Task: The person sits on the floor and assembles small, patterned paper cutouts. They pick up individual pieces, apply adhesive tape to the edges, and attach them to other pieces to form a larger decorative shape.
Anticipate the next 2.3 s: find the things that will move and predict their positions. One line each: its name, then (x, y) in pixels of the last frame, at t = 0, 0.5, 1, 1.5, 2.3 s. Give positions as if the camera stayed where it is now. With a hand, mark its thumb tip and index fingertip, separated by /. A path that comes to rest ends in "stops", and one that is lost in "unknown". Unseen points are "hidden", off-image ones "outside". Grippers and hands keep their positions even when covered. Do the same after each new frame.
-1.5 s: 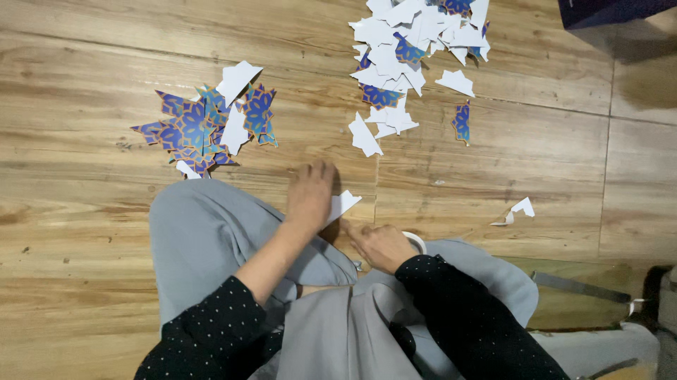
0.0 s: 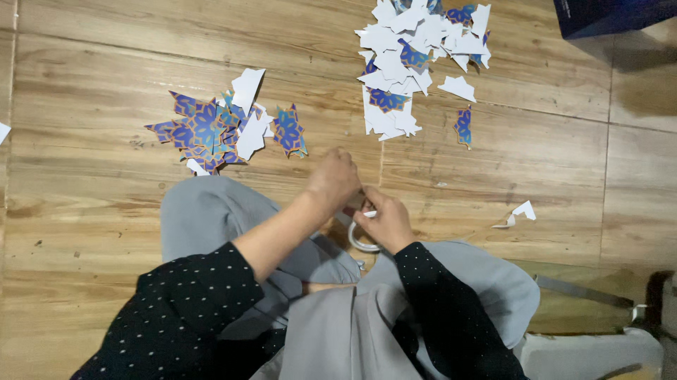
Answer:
white paper cutout: hidden (348, 197) (344, 209) (350, 206) (352, 207)
roll of white tape: (366, 233) (371, 241) (360, 240) (347, 243) (345, 243)
left hand: (347, 179)/(345, 181) (332, 194)/(344, 189) (332, 210)/(343, 196) (326, 205)/(340, 200) (327, 219)/(338, 201)
right hand: (356, 214)/(359, 191) (357, 211)/(366, 210) (346, 220)/(347, 216) (334, 221)/(336, 219) (334, 221)/(335, 219)

